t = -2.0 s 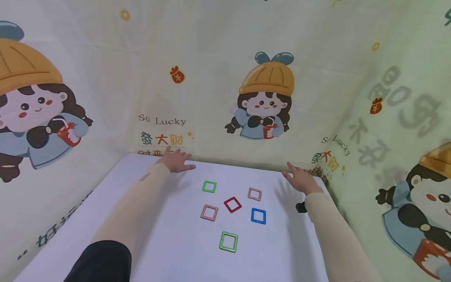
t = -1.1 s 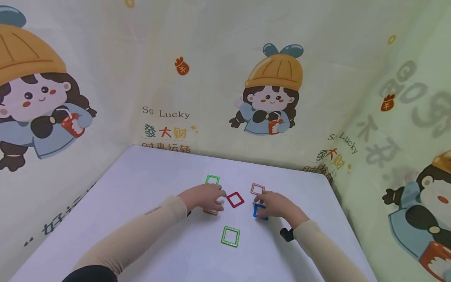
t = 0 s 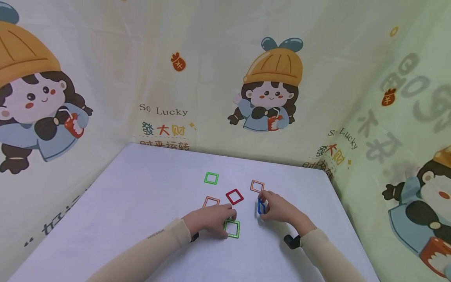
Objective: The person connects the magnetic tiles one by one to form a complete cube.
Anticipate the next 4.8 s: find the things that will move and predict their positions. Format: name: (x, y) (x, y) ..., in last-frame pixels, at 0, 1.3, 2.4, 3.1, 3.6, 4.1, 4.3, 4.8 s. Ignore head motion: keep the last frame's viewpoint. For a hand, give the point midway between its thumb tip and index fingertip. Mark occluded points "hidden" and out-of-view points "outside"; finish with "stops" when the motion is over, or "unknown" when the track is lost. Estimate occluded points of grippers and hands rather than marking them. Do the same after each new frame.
blue square magnetic tile: (261, 206) (250, 216) (244, 219) stops
orange square tile with blue back: (211, 204) (211, 204) (211, 204) (211, 204) (210, 204) (212, 205) (215, 204) (222, 203)
left hand: (231, 232) (234, 226) (235, 226) (223, 215) (209, 208) (210, 209) (212, 210) (219, 207)
right hand: (259, 210) (248, 219) (242, 222) stops

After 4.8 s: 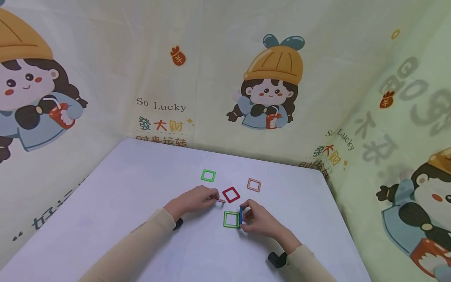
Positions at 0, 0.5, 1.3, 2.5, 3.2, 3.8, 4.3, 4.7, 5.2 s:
green square magnetic tile: (231, 219) (231, 219) (231, 219) (231, 219) (236, 215) (239, 212) stops
orange square tile with blue back: (218, 201) (224, 202) (233, 208) (233, 208) (243, 206) (247, 207) stops
left hand: (216, 204) (223, 205) (231, 209) (231, 209) (227, 201) (223, 202) (222, 202) (229, 196) (237, 198)

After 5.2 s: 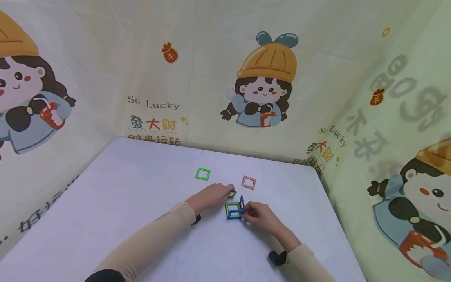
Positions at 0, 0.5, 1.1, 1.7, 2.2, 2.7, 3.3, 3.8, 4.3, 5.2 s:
blue square magnetic tile: (235, 215) (235, 214) (233, 215) (233, 215) (233, 215) (232, 213) (229, 209) stops
orange square tile with blue back: (242, 204) (242, 205) (242, 206) (241, 206) (239, 206) (241, 205) (241, 211) (237, 213) stops
red square tile with green back: (231, 194) (235, 199) (235, 200) (232, 199) (230, 200) (234, 198) (240, 200) (243, 203) stops
green square magnetic tile: (202, 174) (202, 174) (202, 174) (202, 174) (202, 174) (202, 174) (205, 173) (208, 179) (218, 176) (232, 191)
left hand: (232, 196) (236, 200) (235, 199) (219, 182) (219, 201) (219, 194) (202, 177) (204, 181) (218, 180) (233, 190)
right hand: (242, 217) (242, 217) (246, 209) (238, 201) (238, 202) (239, 203) (244, 209) (243, 216) stops

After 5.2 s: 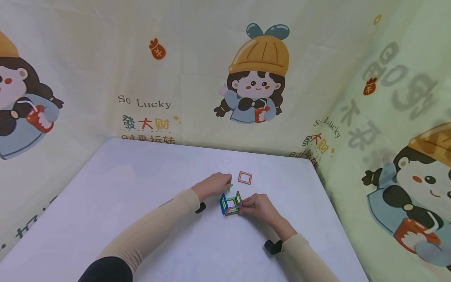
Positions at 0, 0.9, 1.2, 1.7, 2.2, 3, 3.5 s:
orange square magnetic tile: (245, 178) (245, 178) (245, 178) (244, 178) (244, 178) (240, 180) (232, 195)
left hand: (229, 187) (226, 207) (226, 203) (225, 208) stops
right hand: (239, 211) (237, 212) (243, 205) (247, 181) (247, 180) (241, 183) (235, 198)

